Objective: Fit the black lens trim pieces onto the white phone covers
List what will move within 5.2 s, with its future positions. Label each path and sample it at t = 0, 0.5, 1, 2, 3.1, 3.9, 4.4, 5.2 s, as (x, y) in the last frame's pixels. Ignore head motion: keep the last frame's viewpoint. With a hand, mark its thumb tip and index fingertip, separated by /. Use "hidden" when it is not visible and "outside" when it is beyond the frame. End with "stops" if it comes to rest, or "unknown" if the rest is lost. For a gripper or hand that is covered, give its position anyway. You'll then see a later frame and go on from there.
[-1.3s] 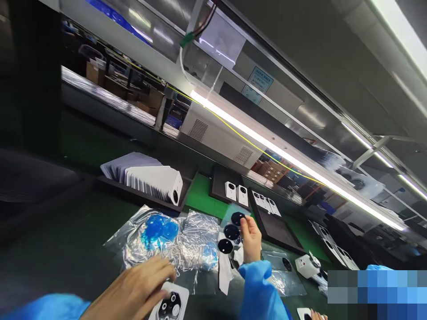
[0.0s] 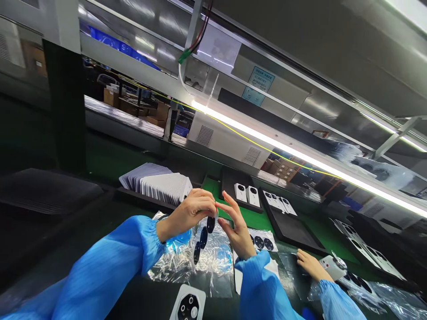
clear sheet of black lens trims: (204, 237) (199, 231) (202, 231) (215, 238) (210, 239) stops
black round lens trim: hidden hidden (186, 244) (205, 257) stops
left hand: (216, 210)/(214, 218) (210, 202)/(210, 208) (208, 198)/(208, 204) (220, 212)/(219, 212) (231, 216)/(229, 214) (222, 219)/(222, 216) (213, 220)/(214, 217) (211, 219)/(211, 216)
right hand: (218, 219)/(214, 205) (217, 209)/(215, 205) (222, 206)/(222, 212) (230, 224)/(229, 227) (228, 219)/(226, 222) (215, 238)/(213, 235) (205, 224)/(208, 222) (203, 234)/(204, 234)

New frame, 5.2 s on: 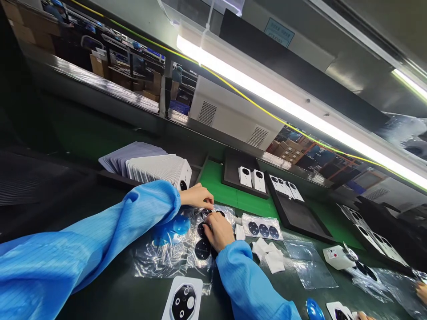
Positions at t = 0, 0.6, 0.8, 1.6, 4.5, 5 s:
white phone cover: (183, 301) (183, 301) (183, 301) (183, 301) outside outside
left hand: (212, 208)/(213, 203) (211, 207)/(214, 203) (209, 206)/(212, 201) (212, 210)/(215, 205) outside unknown
right hand: (203, 223)/(204, 223) (206, 219)/(204, 216) (205, 217)/(208, 213) (201, 224)/(195, 224) unknown

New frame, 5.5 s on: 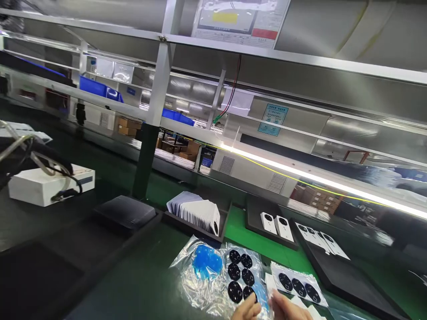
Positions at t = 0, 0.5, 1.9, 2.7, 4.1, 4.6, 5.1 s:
white phone cover: outside outside outside outside outside outside (251, 264)

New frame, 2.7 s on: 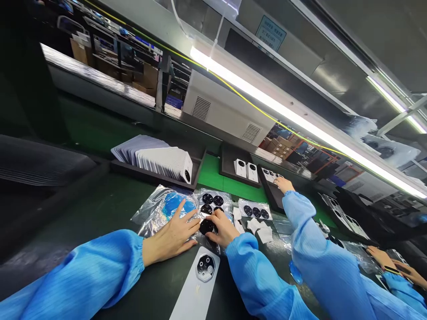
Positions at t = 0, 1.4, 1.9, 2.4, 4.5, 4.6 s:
white phone cover: (196, 289) outside outside (231, 221) (220, 188) (220, 188)
left hand: (198, 238)/(202, 226) outside (202, 314)/(205, 271) (223, 225)/(225, 206) (213, 206)/(215, 198) (213, 207)/(215, 198)

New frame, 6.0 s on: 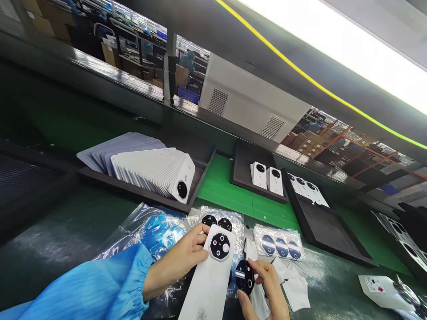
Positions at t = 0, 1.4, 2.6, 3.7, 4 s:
white phone cover: (209, 279) (208, 280) outside outside outside
black round lens trim: (245, 277) (247, 276) (203, 299) stops
left hand: (211, 256)/(215, 238) (211, 260)/(217, 236) (190, 318)/(207, 271) (192, 318)/(208, 267) (193, 316)/(208, 267)
right hand: (245, 284)/(247, 261) (248, 285)/(250, 259) (208, 317)/(204, 280) (209, 313)/(202, 280) (208, 313)/(200, 278)

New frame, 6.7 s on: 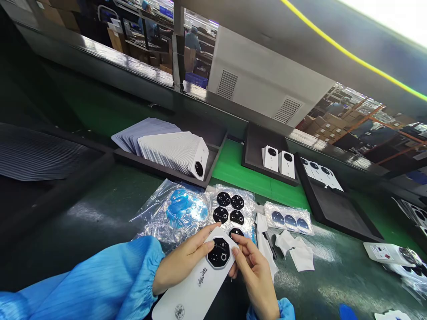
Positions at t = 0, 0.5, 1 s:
left hand: (221, 243)/(221, 224) (225, 266)/(222, 227) (229, 256)/(220, 226)

